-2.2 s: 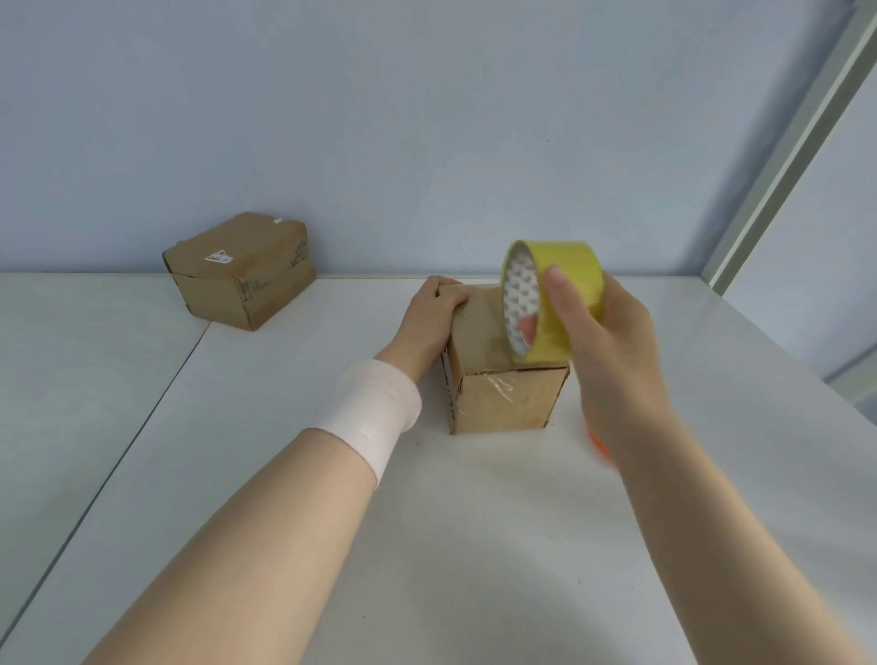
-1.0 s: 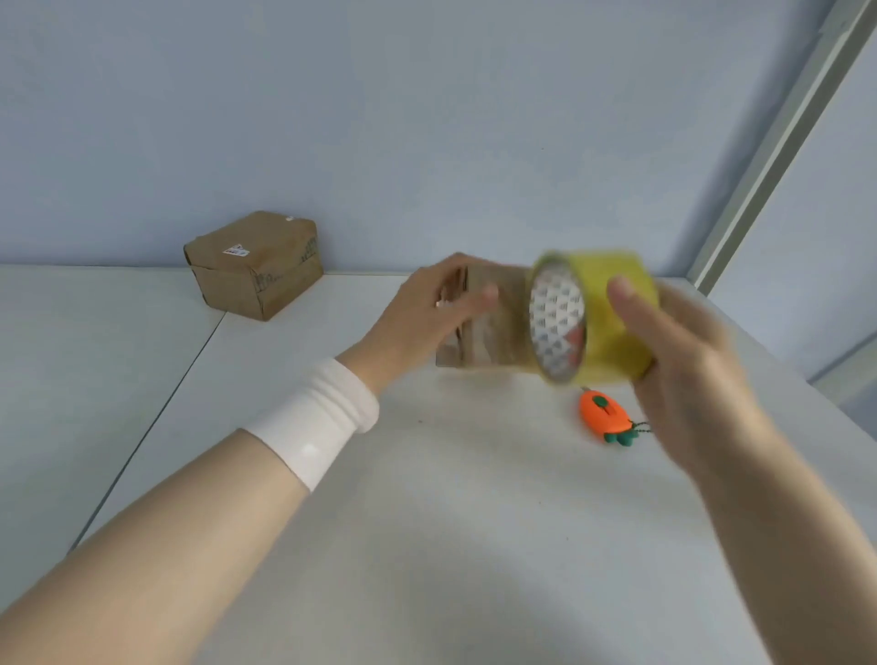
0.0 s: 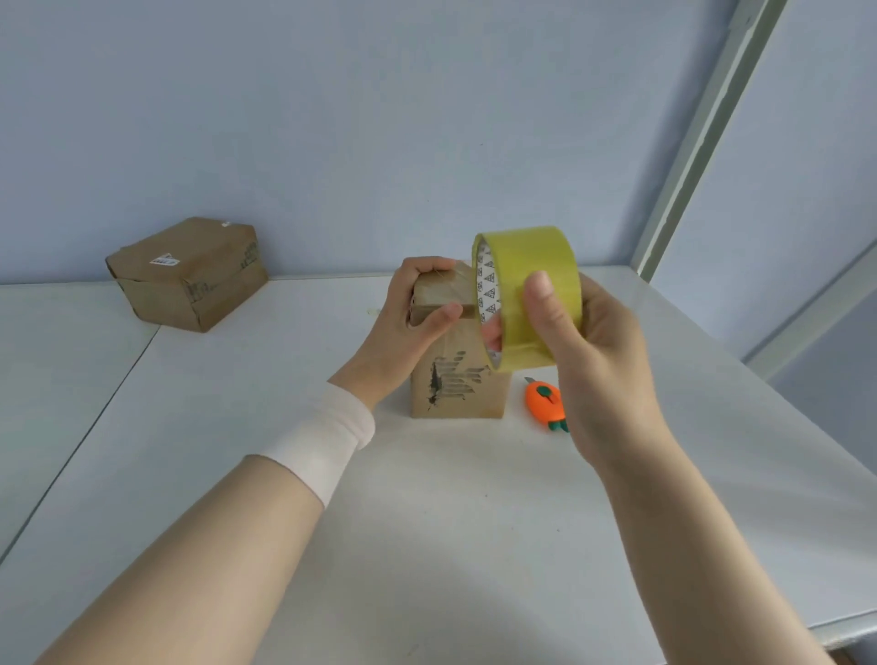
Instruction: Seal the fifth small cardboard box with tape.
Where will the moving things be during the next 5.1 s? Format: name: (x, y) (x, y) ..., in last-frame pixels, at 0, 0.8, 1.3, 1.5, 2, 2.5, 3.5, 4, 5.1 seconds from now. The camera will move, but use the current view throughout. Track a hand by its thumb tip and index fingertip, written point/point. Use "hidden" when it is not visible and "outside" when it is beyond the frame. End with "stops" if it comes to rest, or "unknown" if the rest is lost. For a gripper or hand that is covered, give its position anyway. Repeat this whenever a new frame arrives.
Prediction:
small cardboard box with black print: (459, 350) (465, 342) (469, 347) (473, 350) (445, 347) (424, 347) (417, 333) (411, 318) (411, 318)
yellow tape roll: (526, 298) (526, 311) (483, 251) (485, 258) (466, 270) (455, 293) (463, 414) (455, 417) (453, 411)
orange carrot-shaped cutter: (545, 403) (545, 403) (545, 403) (545, 403) (545, 403) (545, 403) (545, 403) (545, 403) (464, 333)
left hand: (465, 302)/(455, 271) (460, 255)/(460, 264) (442, 272)/(439, 288) (442, 276)/(445, 286) (419, 275)/(421, 283) (396, 274)/(394, 285) (469, 332)/(468, 285) (412, 319)/(394, 346) (425, 347)/(431, 360)
right hand: (521, 277)/(497, 312) (524, 275)/(501, 303) (485, 241)/(479, 257) (488, 238)/(481, 257) (457, 269)/(449, 280) (470, 279)/(453, 301) (462, 379)/(448, 407) (446, 383)/(428, 408) (454, 342)/(441, 325)

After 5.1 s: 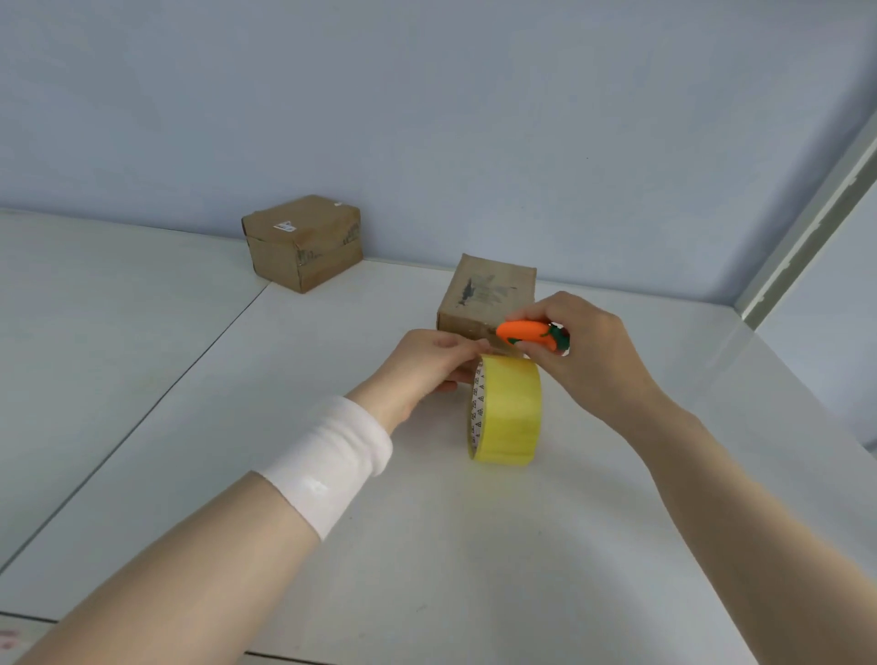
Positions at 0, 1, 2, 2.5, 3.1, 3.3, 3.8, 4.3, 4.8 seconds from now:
small cardboard box with black print: (485, 304) (485, 304) (485, 304) (485, 304) (485, 304) (485, 304) (512, 356) (539, 386) (542, 381)
yellow tape roll: (504, 409) (487, 419) (341, 370) (327, 377) (348, 379) (356, 377) (353, 318) stops
orange carrot-shaped cutter: (530, 333) (547, 294) (382, 286) (354, 294) (383, 309) (389, 314) stops
left hand: (490, 342)/(493, 356) (485, 345)/(485, 355) (363, 295)/(343, 297) (358, 331)/(263, 229) (385, 336)/(297, 255) (401, 323)/(372, 267) (504, 291)/(517, 271) (542, 311)/(538, 282) (538, 316)/(531, 285)
right hand: (519, 341)/(509, 323) (533, 291)/(533, 249) (348, 280)/(353, 261) (317, 283)/(319, 258) (354, 284)/(359, 281) (393, 263)/(412, 246) (567, 370)/(517, 341) (551, 324)/(544, 286) (547, 325)/(541, 287)

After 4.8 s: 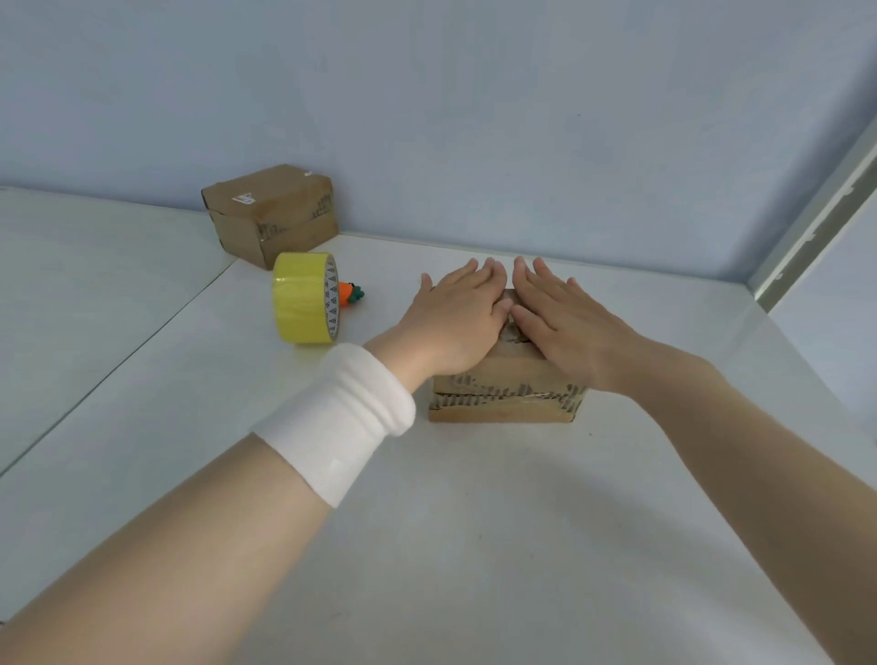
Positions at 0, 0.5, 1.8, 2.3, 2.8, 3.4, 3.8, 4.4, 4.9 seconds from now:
small cardboard box with black print: (507, 367) (514, 356) (494, 379) (500, 366) (500, 389) (519, 371) (502, 380) (502, 379) (562, 396)
left hand: (502, 295)/(500, 261) (472, 290)/(457, 251) (532, 339)/(524, 269) (462, 382)/(485, 287) (430, 282)/(455, 307) (482, 342)/(476, 293) (519, 308)/(532, 260) (545, 383)/(535, 276) (519, 442)/(556, 299)
right hand: (511, 306)/(510, 263) (559, 282)/(557, 243) (526, 320)/(521, 272) (545, 377)/(547, 281) (606, 329)/(542, 326) (576, 349)/(576, 317) (525, 316)/(532, 266) (497, 393)/(526, 277) (559, 449)/(638, 295)

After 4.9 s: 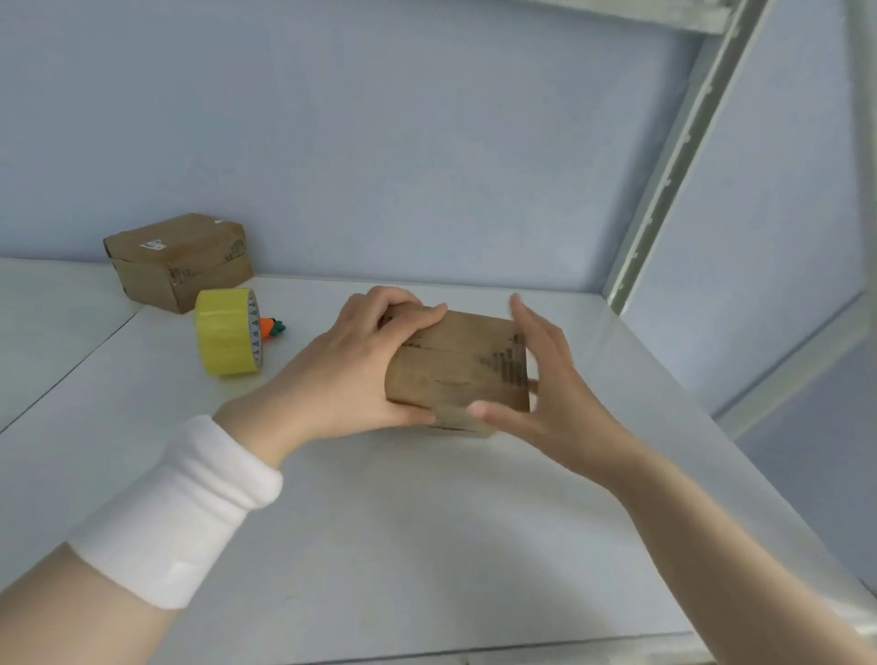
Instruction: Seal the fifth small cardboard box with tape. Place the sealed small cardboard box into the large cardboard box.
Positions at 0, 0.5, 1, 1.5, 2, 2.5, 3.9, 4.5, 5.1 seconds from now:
small cardboard box with black print: (459, 370) outside outside outside outside outside outside outside hidden
left hand: (435, 420)/(448, 303) outside/(717, 540) outside outside outside outside outside outside (651, 639)/(692, 618)
right hand: (460, 408)/(505, 295) outside/(732, 628) unknown

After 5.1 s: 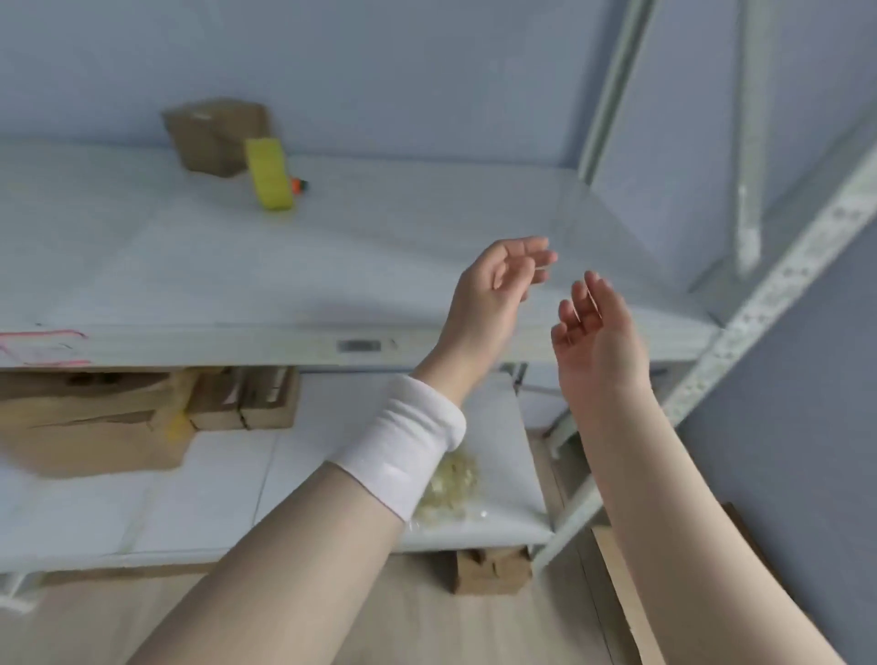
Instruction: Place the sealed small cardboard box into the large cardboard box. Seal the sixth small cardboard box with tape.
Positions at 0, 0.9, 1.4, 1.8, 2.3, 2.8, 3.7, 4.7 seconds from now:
small cardboard box with white label: (215, 136) (215, 136) (215, 82) (281, 31) (399, 33) (382, 181) (377, 210) (377, 210)
yellow tape roll: (269, 173) (269, 173) (269, 173) (269, 173) (269, 173) (269, 173) (269, 180) (286, 143)
orange carrot-shaped cutter: (297, 185) (297, 185) (297, 185) (297, 185) (297, 185) (297, 185) (297, 185) (323, 107)
left hand: (525, 263)/(546, 249) (220, 116)/(162, 88) (190, 74)/(184, 81) (248, 29)/(245, 27) (370, 42)/(378, 37) (358, 156)/(375, 166) (270, 133)/(269, 145) (288, 92)/(276, 109)
right hand: (588, 283)/(579, 276) (287, 84)/(294, 104) (255, 80)/(281, 106) (285, 29)/(333, 33) (423, 30)/(424, 18) (403, 154)/(399, 164) (317, 92)/(335, 96) (292, 75)/(296, 66)

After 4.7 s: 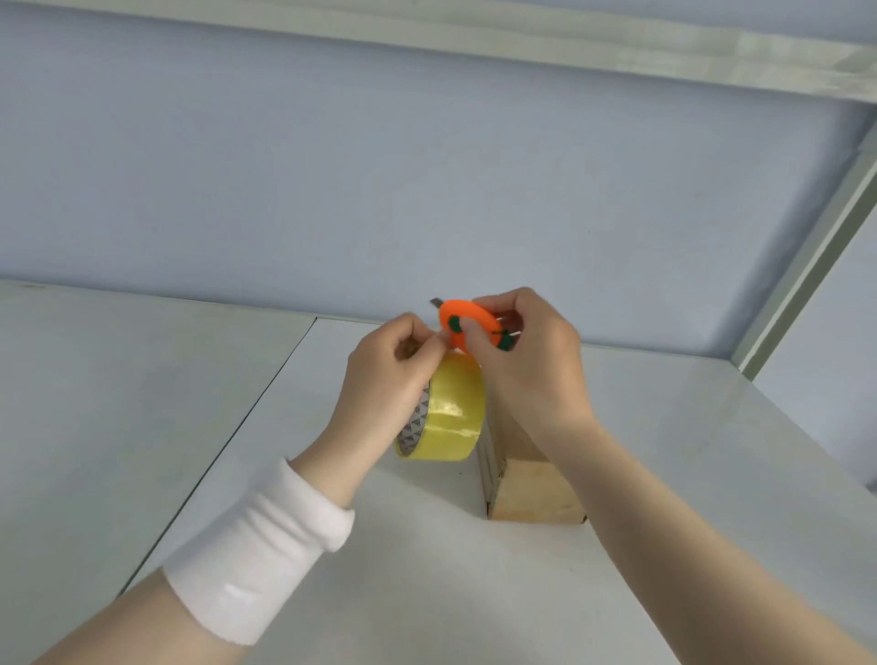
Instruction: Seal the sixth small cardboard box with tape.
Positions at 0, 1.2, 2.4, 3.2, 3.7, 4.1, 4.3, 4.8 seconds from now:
small cardboard box with white label: (529, 466) (529, 466) (539, 450) (538, 450) (536, 454) stops
yellow tape roll: (443, 407) (606, 406) (561, 354) (565, 354) (568, 356) (573, 363) (569, 364) (575, 377)
orange carrot-shaped cutter: (473, 325) (657, 481) stops
left hand: (450, 332)/(435, 360) (609, 330)/(596, 318) (530, 360)/(531, 362) (535, 361)/(532, 379) (526, 370)/(531, 385) (524, 369)/(523, 378) (524, 373)/(532, 385) (528, 373)/(521, 374)
right hand: (462, 316)/(470, 307) (665, 414)/(621, 413) (567, 297)/(553, 335) (563, 293)/(554, 329) (556, 343)/(550, 355) (573, 343)/(566, 359) (550, 379)/(549, 377) (571, 379)/(567, 383)

